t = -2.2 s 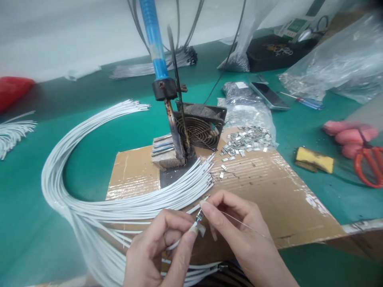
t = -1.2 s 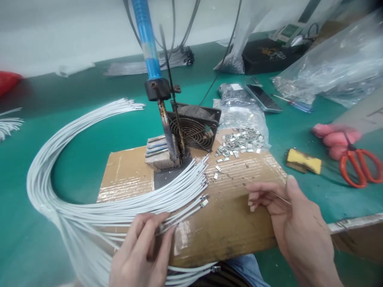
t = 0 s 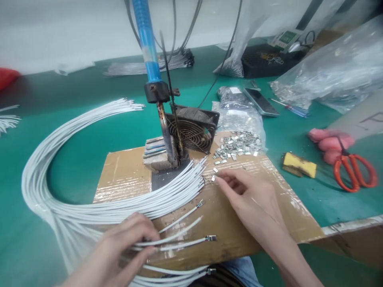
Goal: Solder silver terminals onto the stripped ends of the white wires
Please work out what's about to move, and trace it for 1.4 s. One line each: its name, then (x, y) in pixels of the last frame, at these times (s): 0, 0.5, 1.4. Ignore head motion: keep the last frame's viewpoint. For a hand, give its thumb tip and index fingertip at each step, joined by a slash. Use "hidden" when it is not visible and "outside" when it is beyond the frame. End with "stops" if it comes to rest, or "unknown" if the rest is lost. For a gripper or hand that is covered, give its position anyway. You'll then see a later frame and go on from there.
white wire: (181, 233) (180, 228) (176, 217)
small silver terminal: (214, 178) (215, 171) (182, 208)
right hand: (219, 178)/(215, 178) (222, 184)/(218, 184) (188, 211)/(178, 208)

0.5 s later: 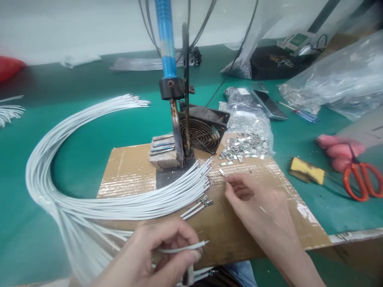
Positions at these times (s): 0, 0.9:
white wire: (185, 228) (184, 217)
small silver terminal: (222, 172) (192, 208)
right hand: (228, 186)/(224, 185) (195, 211)/(186, 208)

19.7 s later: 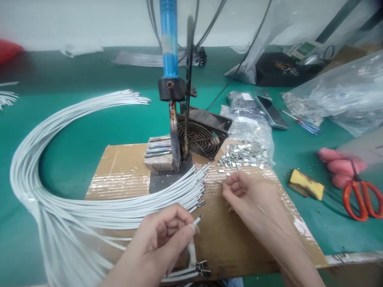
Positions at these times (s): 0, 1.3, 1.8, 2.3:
white wire: (194, 225) hidden hidden (195, 245)
right hand: (216, 186)/(224, 190) (229, 195)/(224, 196) (352, 197)/(362, 202) unknown

